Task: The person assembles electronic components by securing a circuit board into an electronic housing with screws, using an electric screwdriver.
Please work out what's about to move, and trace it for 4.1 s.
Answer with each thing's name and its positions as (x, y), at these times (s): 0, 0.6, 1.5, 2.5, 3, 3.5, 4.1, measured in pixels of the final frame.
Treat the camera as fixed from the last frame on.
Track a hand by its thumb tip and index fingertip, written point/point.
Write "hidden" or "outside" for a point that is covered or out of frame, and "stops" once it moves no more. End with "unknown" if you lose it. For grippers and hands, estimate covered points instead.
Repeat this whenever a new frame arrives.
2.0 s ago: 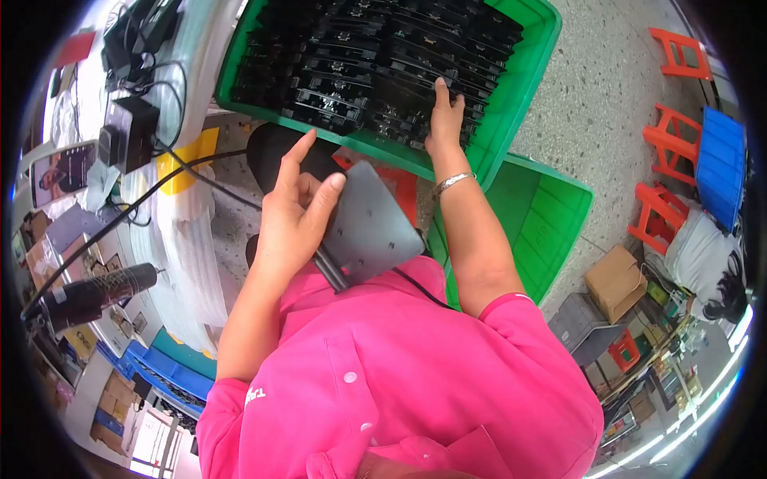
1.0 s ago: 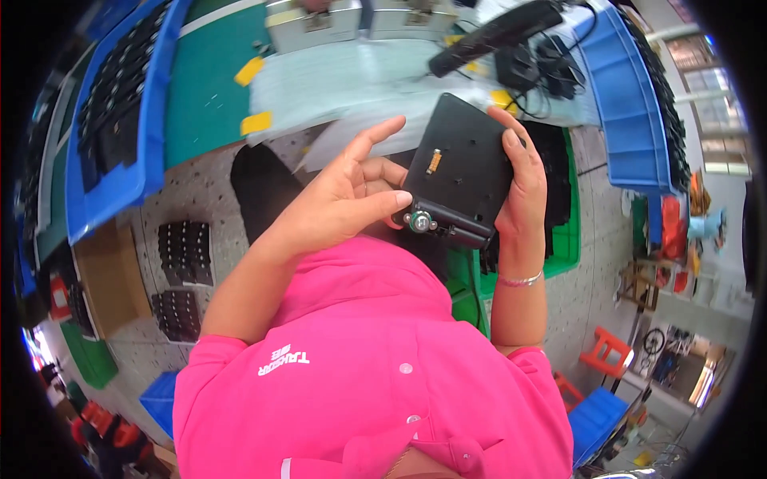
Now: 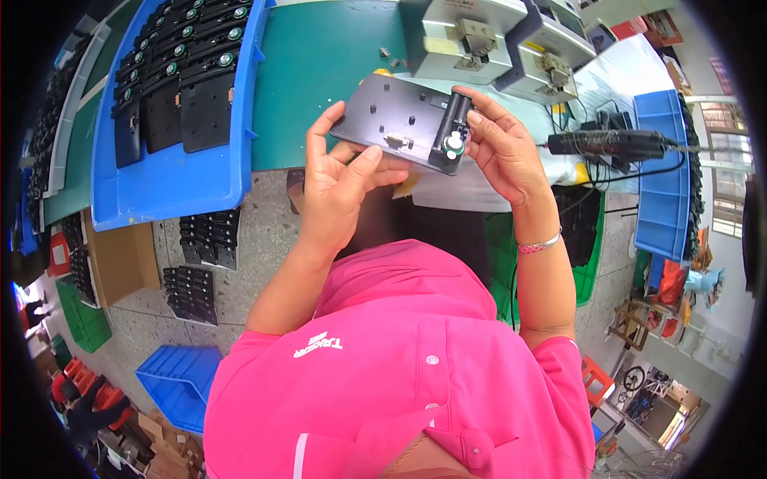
black housing plate with hinge: (401, 121) (365, 135) (381, 136) (391, 125) stops
black corded electric screwdriver: (608, 144) (608, 144) (605, 145) (621, 73) (623, 71) (638, 68) (619, 65)
small circuit board with connector: (399, 141) (376, 162) (382, 164) (391, 154) stops
left hand: (374, 149)/(346, 108) (356, 189)/(338, 169) (377, 183)/(360, 103) (383, 179)/(364, 116) unknown
right hand: (473, 115)/(454, 92) (432, 133)/(422, 107) (598, 149)/(612, 139) (623, 107)/(587, 43) (636, 107)/(595, 39) (655, 97)/(594, 23) (635, 80)/(582, 30)

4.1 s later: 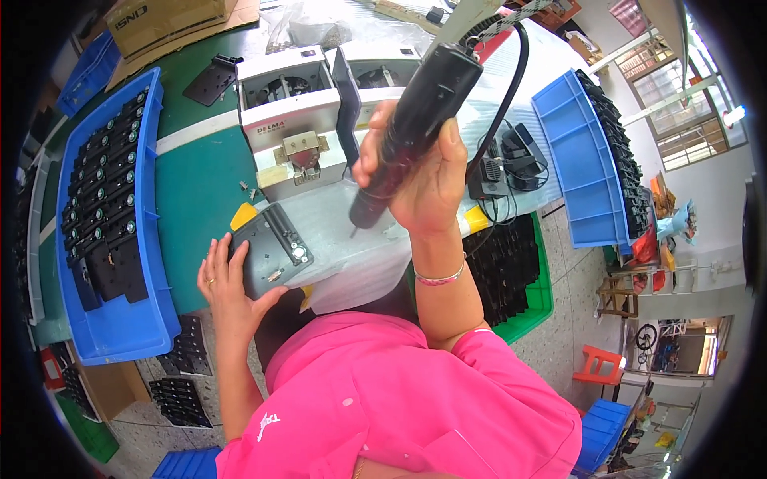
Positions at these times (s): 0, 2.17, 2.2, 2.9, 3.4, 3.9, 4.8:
black corded electric screwdriver: (416, 132) (273, 248) (273, 249) (231, 279) (264, 246) (226, 245) (251, 189)
left hand: (281, 291)/(243, 244) (286, 285)/(277, 277) stops
right hand: (475, 116)/(394, 93) (337, 273)/(272, 180) (334, 274)/(273, 179) (306, 323)/(242, 221) (378, 250)/(243, 212) (352, 211)/(256, 200) (337, 159)/(296, 129)

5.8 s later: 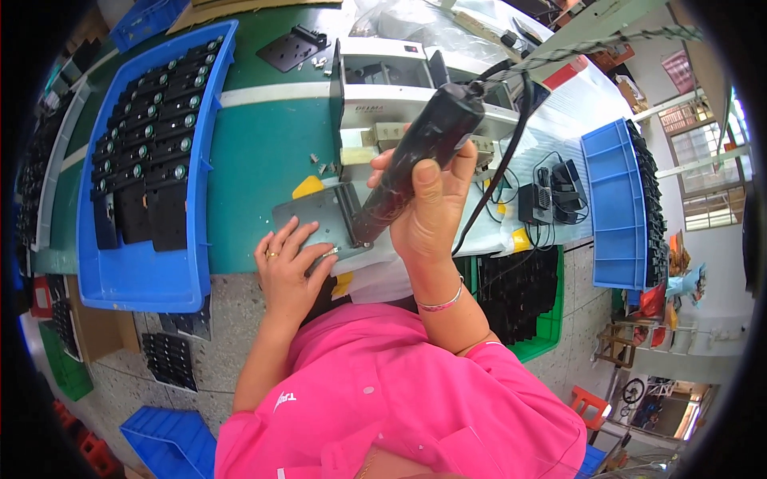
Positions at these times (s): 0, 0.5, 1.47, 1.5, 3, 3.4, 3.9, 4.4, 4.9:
black corded electric screwdriver: (418, 162) (415, 181) (354, 224) (352, 224) (358, 224) (386, 217) (367, 225) (327, 232) (311, 251)
right hand: (428, 164)/(441, 130) (490, 175)/(435, 110) (391, 252)/(378, 152) (389, 256)/(375, 155) (405, 269)/(390, 157) (476, 269)/(423, 151) (471, 259)/(403, 132) (334, 242)/(385, 136) (312, 250)/(342, 171)

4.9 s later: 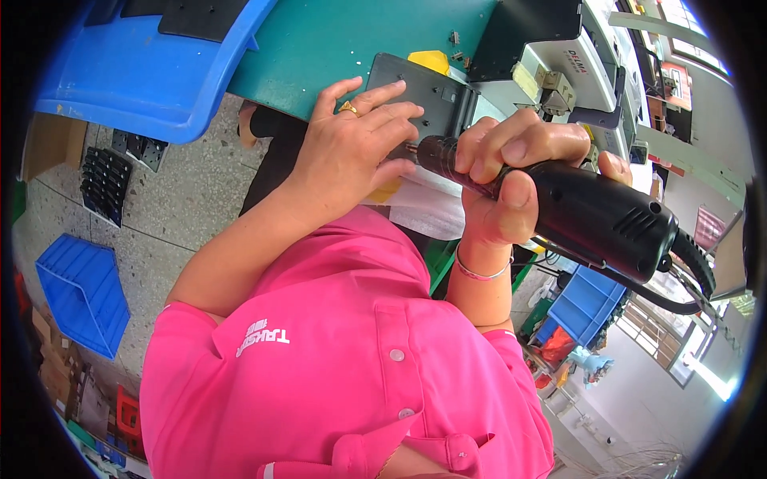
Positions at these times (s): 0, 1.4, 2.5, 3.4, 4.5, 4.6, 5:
black corded electric screwdriver: (554, 198) (577, 211) (579, 224) stops
left hand: (404, 166)/(402, 141) (392, 135)/(388, 130) (430, 166)/(435, 154) (428, 123)/(418, 118) (401, 149)/(395, 142) stops
right hand: (512, 177)/(602, 131) (596, 200)/(631, 204) (449, 173)/(431, 147) (428, 147)/(432, 110) (448, 167)/(456, 152) (455, 175)/(464, 161) (502, 221)/(511, 218)

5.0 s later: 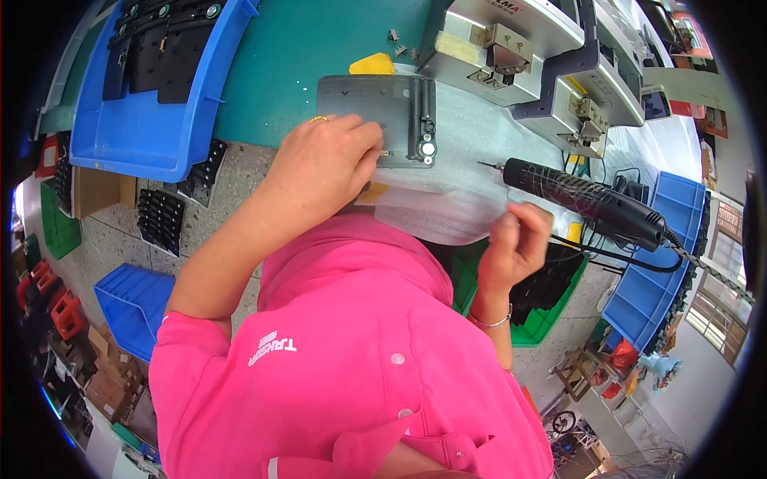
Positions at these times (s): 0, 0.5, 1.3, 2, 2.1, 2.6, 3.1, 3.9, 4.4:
black corded electric screwdriver: (585, 201) (587, 189) (489, 174) (533, 184) (544, 183) (546, 189) (586, 200) (592, 204) (572, 209)
left hand: (372, 154)/(365, 147) (376, 165)/(374, 152) (374, 162)/(369, 155) (387, 175)/(389, 140) (390, 176)/(391, 149) (396, 182)/(391, 172) (419, 193)/(411, 184) (412, 196)/(405, 187) (410, 198)/(405, 186)
right hand: (505, 213)/(513, 207) (593, 180)/(614, 166) (513, 158)/(579, 121) (604, 189)/(637, 148) (613, 185)/(639, 146) (673, 258)/(632, 143) (691, 266)/(636, 161) (664, 235)/(618, 173) (661, 210)/(640, 198)

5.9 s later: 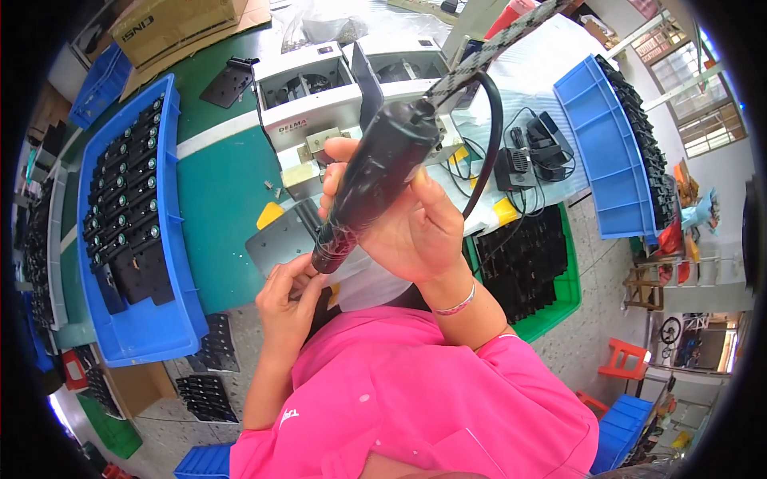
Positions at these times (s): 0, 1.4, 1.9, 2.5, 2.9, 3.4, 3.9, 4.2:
black corded electric screwdriver: (372, 180) (403, 225) (361, 257) (379, 222) (354, 237) (339, 230) (305, 247) (310, 247)
left hand: (321, 278)/(310, 258) (341, 291)/(329, 254) (342, 285)/(323, 240) (323, 276)/(316, 271) (325, 280)/(313, 267) (311, 282)/(308, 269) (312, 279)/(308, 269) (315, 276)/(310, 268)
right hand: (427, 164)/(344, 137) (487, 256)/(410, 168) (396, 291)/(389, 175) (436, 245)/(422, 121) (360, 233)/(358, 144) (319, 225)/(339, 161) (288, 258)/(285, 184) (280, 254)/(304, 209)

